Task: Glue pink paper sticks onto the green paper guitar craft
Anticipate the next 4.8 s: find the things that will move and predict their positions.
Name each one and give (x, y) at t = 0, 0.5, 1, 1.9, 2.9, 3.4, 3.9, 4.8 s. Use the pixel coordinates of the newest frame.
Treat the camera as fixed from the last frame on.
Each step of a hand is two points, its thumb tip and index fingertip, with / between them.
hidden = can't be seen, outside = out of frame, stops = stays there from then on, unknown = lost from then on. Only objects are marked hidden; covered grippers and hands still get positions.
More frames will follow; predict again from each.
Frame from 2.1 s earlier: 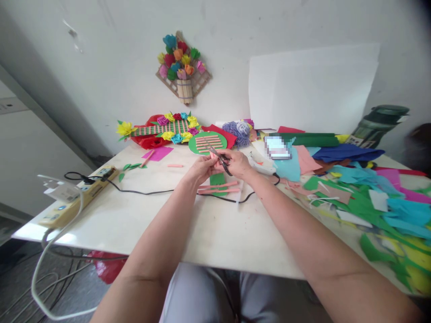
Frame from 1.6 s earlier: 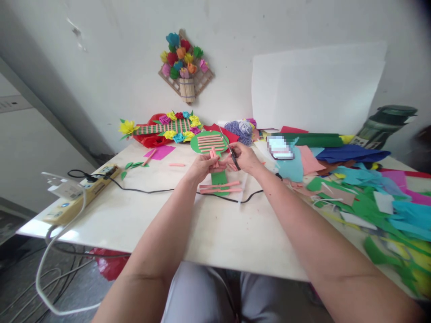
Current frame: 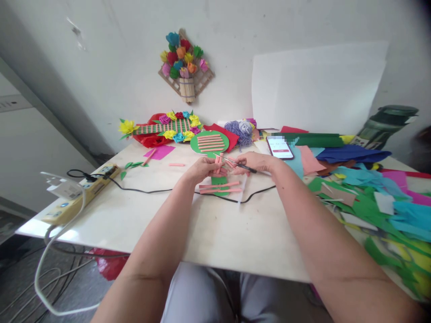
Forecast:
black-handled scissors: (240, 165) (240, 166) (239, 166) (239, 167) (241, 152) (241, 152) (237, 155) (226, 160)
short pink paper stick: (217, 161) (218, 161) (218, 163) (216, 161) (201, 154) (210, 154) (215, 158) (215, 161)
short pink paper stick: (220, 159) (221, 161) (221, 162) (220, 161) (204, 154) hidden hidden (201, 156)
left hand: (224, 164)/(226, 166) (225, 165)/(228, 168) (224, 166)/(228, 168) (221, 167)/(225, 168) (208, 155)/(205, 158) (214, 156)/(212, 159) (219, 159)/(214, 161) (209, 160)/(204, 160)
right hand: (233, 175)/(233, 172) (231, 174)/(234, 172) (231, 174)/(234, 173) (232, 176)/(230, 172) (235, 161)/(238, 155) (240, 156)/(241, 153) (236, 158)/(237, 156) (224, 165)/(222, 156)

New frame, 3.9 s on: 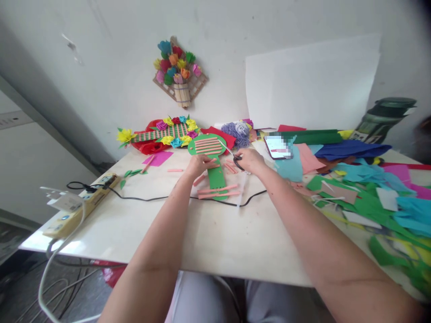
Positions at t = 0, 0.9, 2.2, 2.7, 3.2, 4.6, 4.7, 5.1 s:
black-handled scissors: (234, 158) (224, 163) (225, 160) (225, 159) (225, 159) (234, 152) stops
short pink paper stick: hidden (199, 160) (201, 161) (201, 161) (202, 161) (196, 153) (199, 153) (212, 153)
left hand: (217, 162)/(212, 165) (206, 164)/(202, 165) (211, 163)/(204, 164) (208, 165)/(205, 164) (210, 164)/(206, 164) (200, 155)/(200, 160) (204, 156)/(203, 160) (216, 158)/(211, 160)
right hand: (234, 161)/(234, 159) (222, 169)/(219, 160) (224, 170)/(221, 160) (224, 169)/(222, 160) (225, 169)/(223, 160) (228, 156)/(229, 154) stops

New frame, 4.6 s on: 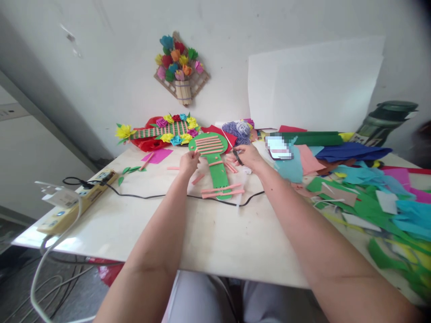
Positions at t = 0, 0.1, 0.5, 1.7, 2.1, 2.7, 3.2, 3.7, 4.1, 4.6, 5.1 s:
black-handled scissors: (234, 152) (234, 151) (234, 151) (227, 151) (237, 150) (263, 156) (265, 160) (247, 163) (241, 162) (240, 162) (243, 161)
short pink paper stick: (196, 152) (200, 152) (212, 152) (215, 149) (223, 151) (231, 157) (225, 156) (188, 157) (193, 158) (199, 158) (206, 158)
pink paper stick: (173, 168) (173, 168) (173, 168) (173, 168) (173, 168) (173, 168) (173, 168) (173, 168) (173, 167) (173, 167) (205, 167)
left hand: (201, 154)/(200, 159) (205, 155)/(203, 159) (216, 157)/(211, 159) (228, 154)/(215, 157) (234, 155)/(227, 156) (240, 159)/(239, 165) (230, 155)/(228, 164) (193, 152)/(194, 158) (175, 169)/(176, 164) (178, 164)/(175, 166) (212, 158)/(211, 164)
right hand: (228, 155)/(229, 153) (229, 157)/(230, 154) (230, 157)/(231, 154) (224, 159)/(221, 147) (231, 157)/(231, 145) (256, 166)/(254, 155) (261, 165)/(259, 160) (247, 170)/(245, 162) (243, 168)/(240, 161) (240, 168)/(239, 162) (243, 166)/(241, 157)

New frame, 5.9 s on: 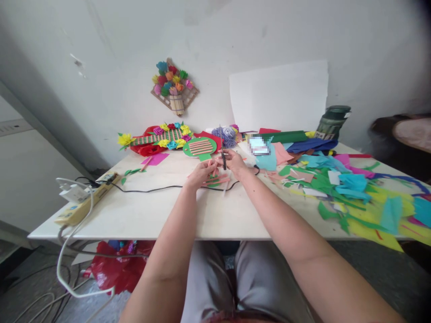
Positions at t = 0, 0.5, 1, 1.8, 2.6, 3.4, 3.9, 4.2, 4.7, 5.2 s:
black-handled scissors: (224, 157) (223, 157) (221, 159) (223, 159) (224, 159) (214, 169) (213, 168) (212, 168) (210, 167) (217, 161)
short pink paper stick: (211, 161) (206, 158) (202, 156) (203, 162) (201, 162) (198, 160) stops
pink paper stick: (215, 165) (216, 166) (209, 161) (208, 162) (207, 161) (194, 164) stops
left hand: (218, 163)/(217, 170) (222, 167)/(220, 174) (209, 157)/(210, 159) (213, 159)/(212, 163) (210, 158)/(209, 163) (198, 156)/(200, 157) (200, 156)/(202, 156) (200, 156)/(201, 156) (199, 157)/(201, 157) (197, 158)/(198, 157)
right hand: (216, 159)/(220, 152) (217, 159)/(219, 152) (213, 162)/(217, 156) (215, 161)/(219, 154) (215, 161)/(219, 156) (207, 171)/(210, 170) (205, 171)/(208, 170) (206, 170)/(208, 170) (204, 171)/(206, 171) (210, 161)/(213, 162)

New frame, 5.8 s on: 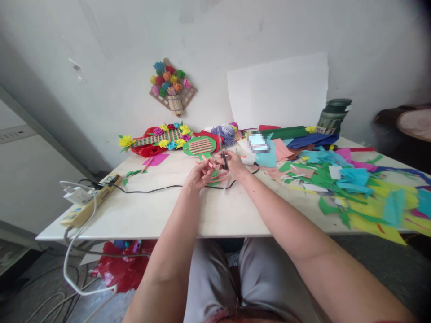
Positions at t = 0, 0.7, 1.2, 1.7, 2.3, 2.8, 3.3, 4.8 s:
long pink paper stick: hidden hidden hidden (218, 176) (206, 163) (203, 167) (203, 168) (210, 160)
left hand: (209, 159)/(211, 161) (225, 174)/(222, 175) (227, 175)/(225, 175) (221, 171)/(224, 175) (210, 161)/(212, 161) (212, 162)/(216, 161) (214, 162)/(217, 163) (209, 161)/(210, 164)
right hand: (215, 158)/(219, 155) (215, 164)/(216, 155) (215, 164)/(215, 155) (218, 163)/(217, 154) (214, 163)/(219, 156) (214, 165)/(218, 158) (214, 166)/(218, 159) (221, 172)/(221, 167)

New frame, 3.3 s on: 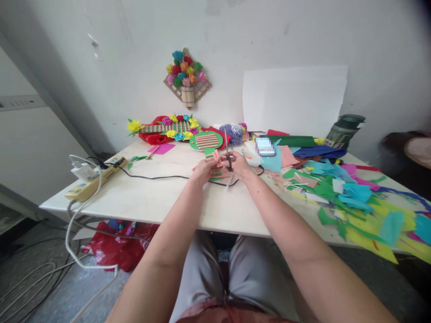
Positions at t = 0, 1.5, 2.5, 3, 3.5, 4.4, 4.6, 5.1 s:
short pink paper stick: (215, 155) (211, 156) (214, 159) (214, 158) (212, 159) (192, 156) (192, 160) (193, 165)
long pink paper stick: (209, 162) (216, 156) (218, 157) (219, 157) hidden hidden hidden hidden
left hand: (221, 158)/(223, 159) (215, 156)/(216, 160) (219, 160)/(216, 167) (219, 160)/(217, 168) (218, 161)/(217, 164) (194, 156)/(192, 159) (192, 160)/(190, 160) (198, 162)/(191, 161)
right hand: (221, 162)/(224, 156) (226, 169)/(226, 165) (227, 169)/(226, 165) (227, 167)/(225, 166) (226, 164)/(224, 162) (235, 159)/(235, 153) (233, 160)/(234, 155) (232, 161)/(232, 156)

